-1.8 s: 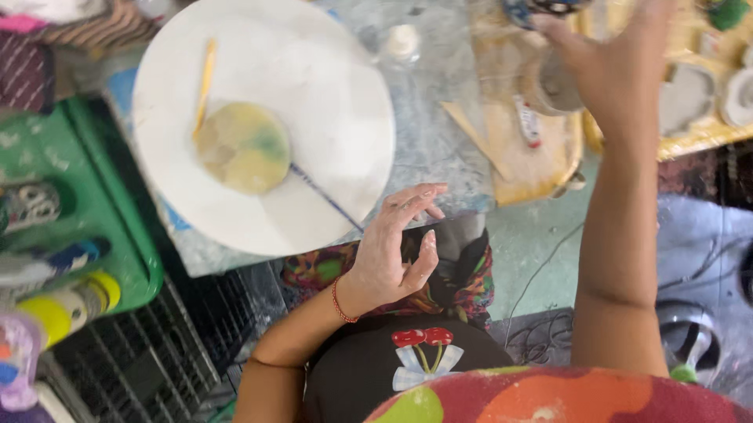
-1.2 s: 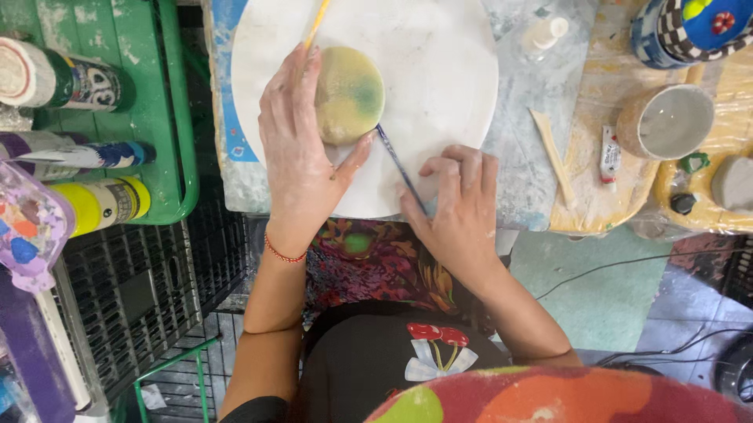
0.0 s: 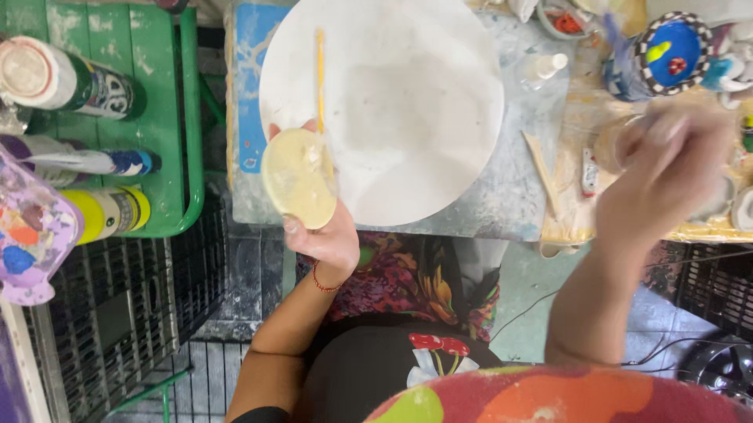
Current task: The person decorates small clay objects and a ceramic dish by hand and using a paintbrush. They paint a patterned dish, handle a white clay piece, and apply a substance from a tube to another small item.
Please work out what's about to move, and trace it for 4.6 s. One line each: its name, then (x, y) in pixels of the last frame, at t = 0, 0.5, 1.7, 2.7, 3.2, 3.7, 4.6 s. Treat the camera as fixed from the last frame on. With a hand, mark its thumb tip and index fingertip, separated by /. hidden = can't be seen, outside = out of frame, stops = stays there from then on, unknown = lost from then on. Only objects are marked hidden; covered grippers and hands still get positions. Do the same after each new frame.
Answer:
round yellow sponge: (300, 177) (291, 184) (293, 189) (292, 172) (460, 221) (511, 239) (538, 167)
round white turntable: (381, 106) (381, 106) (381, 106) (385, 142) (401, 152) stops
left hand: (286, 214)/(273, 132) (276, 219)/(267, 139) (271, 225)/(270, 146) (278, 210)/(259, 133) (452, 244)/(454, 158) (507, 255)/(513, 210) (577, 265)/(573, 202)
right hand: (670, 117)/(651, 130) (485, 35)/(501, 6) (515, 26)/(536, 0) (476, 200)/(506, 163) (455, 263)/(515, 202) (533, 233)/(551, 219) (586, 245)/(621, 214)

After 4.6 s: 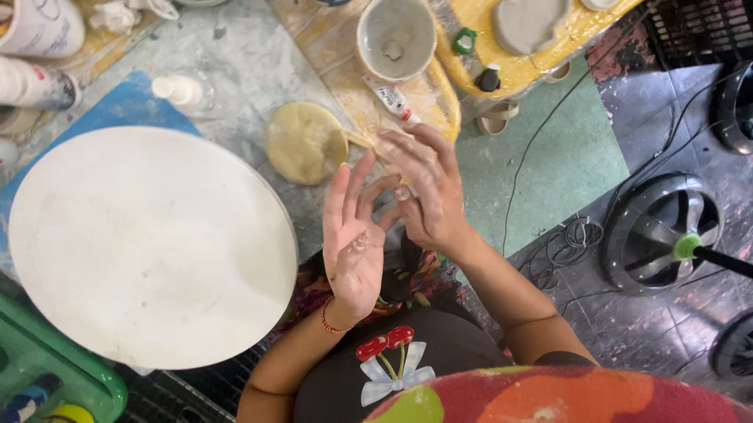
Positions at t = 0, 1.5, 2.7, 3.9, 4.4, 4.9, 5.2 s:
small black clay figurine: (487, 80) (487, 80) (325, 251) (278, 278) (274, 283) stops
left hand: (366, 237)/(343, 162) (410, 217)/(417, 196) (219, 342)/(185, 307) (167, 321)/(126, 307) (166, 322)/(130, 306) (144, 363)/(89, 360) (129, 401)/(39, 418)
right hand: (398, 186)/(389, 143) (498, 102)/(523, 69) (314, 269)/(297, 237) (275, 294)/(242, 275) (272, 307)/(251, 272) (227, 318)/(183, 288) (166, 401)/(56, 397)

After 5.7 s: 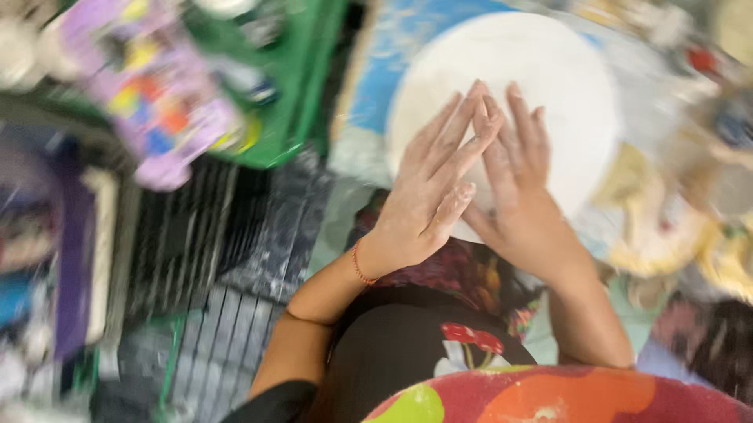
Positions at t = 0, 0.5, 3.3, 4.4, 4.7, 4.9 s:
white clay keychain: hidden hidden hidden outside outside (703, 202)
left hand: (473, 186)/(487, 130) (644, 215)/outside outside outside outside (701, 210)/(719, 179)
right hand: (455, 198)/(481, 113) (665, 243)/outside unknown

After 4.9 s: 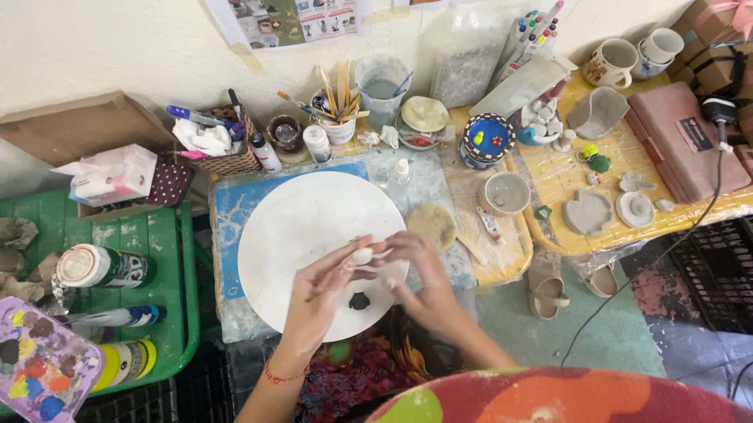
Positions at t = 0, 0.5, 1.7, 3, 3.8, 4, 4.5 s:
small black clay figurine: (359, 302) (359, 302) (360, 250) (351, 271) stops
white clay keychain: (362, 255) (331, 263) (333, 282) (321, 306) (280, 332) (269, 339) (269, 339)
purple paint palette: (45, 362) (45, 362) (45, 362) (45, 362) (45, 362) (45, 362) outside
left hand: (354, 261)/(368, 239) (322, 271)/(334, 251) (334, 300)/(330, 268) (331, 320)/(315, 287) (269, 369)/(255, 347) (189, 402)/(186, 381) outside/(155, 419)
right hand: (384, 281)/(386, 255) (361, 340)/(362, 276) (360, 264)/(365, 220) (353, 322)/(341, 297) (253, 375)/(232, 354) (204, 392)/(191, 367) (160, 385)/(177, 386)

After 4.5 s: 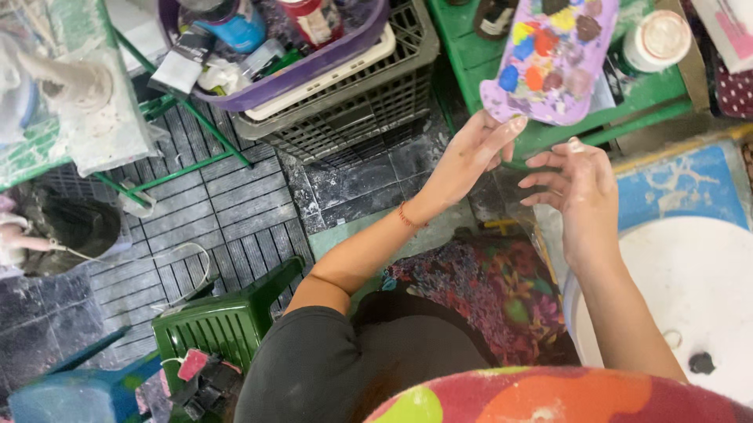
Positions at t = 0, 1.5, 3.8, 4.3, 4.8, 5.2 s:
purple paint palette: (549, 56) outside (563, 3) stops
left hand: (512, 129)/(514, 129) (475, 54)/(484, 82) outside outside outside (723, 146)/(720, 111)
right hand: (575, 145)/(556, 149) (517, 106)/(543, 80) outside outside outside outside

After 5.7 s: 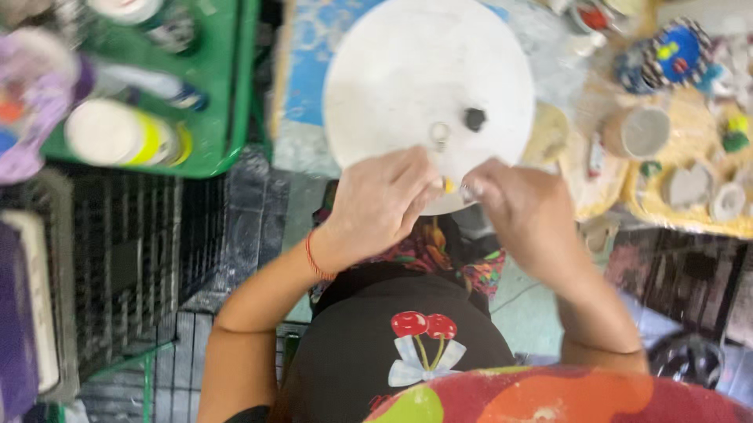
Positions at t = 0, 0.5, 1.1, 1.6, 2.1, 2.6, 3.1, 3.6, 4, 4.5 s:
small yellow paint tube: (459, 188) (451, 185) (379, 193) (321, 174) (228, 67) (536, 87) (459, 173) (449, 185) (452, 193) (442, 193)
purple paint palette: (33, 103) (33, 103) (33, 103) (55, 123) (144, 103) (397, 77) (420, 55) stops
left hand: (433, 191)/(426, 178) (430, 185)/(424, 182) (339, 186)/(333, 176) (18, 158)/outside (100, 144)/(45, 109) (335, 80)/(340, 58) (442, 172)/(458, 136) (424, 185)/(436, 157) (428, 191)/(437, 171) (436, 178)/(447, 166)
right hand: (474, 180)/(476, 183) (454, 186)/(470, 186) (382, 202)/(378, 190) (322, 183)/(321, 174) (226, 76)/(231, 83) (565, 74)/(530, 83) (448, 196)/(447, 179) (462, 211)/(462, 198) (446, 226)/(451, 195) (440, 205)/(432, 201)

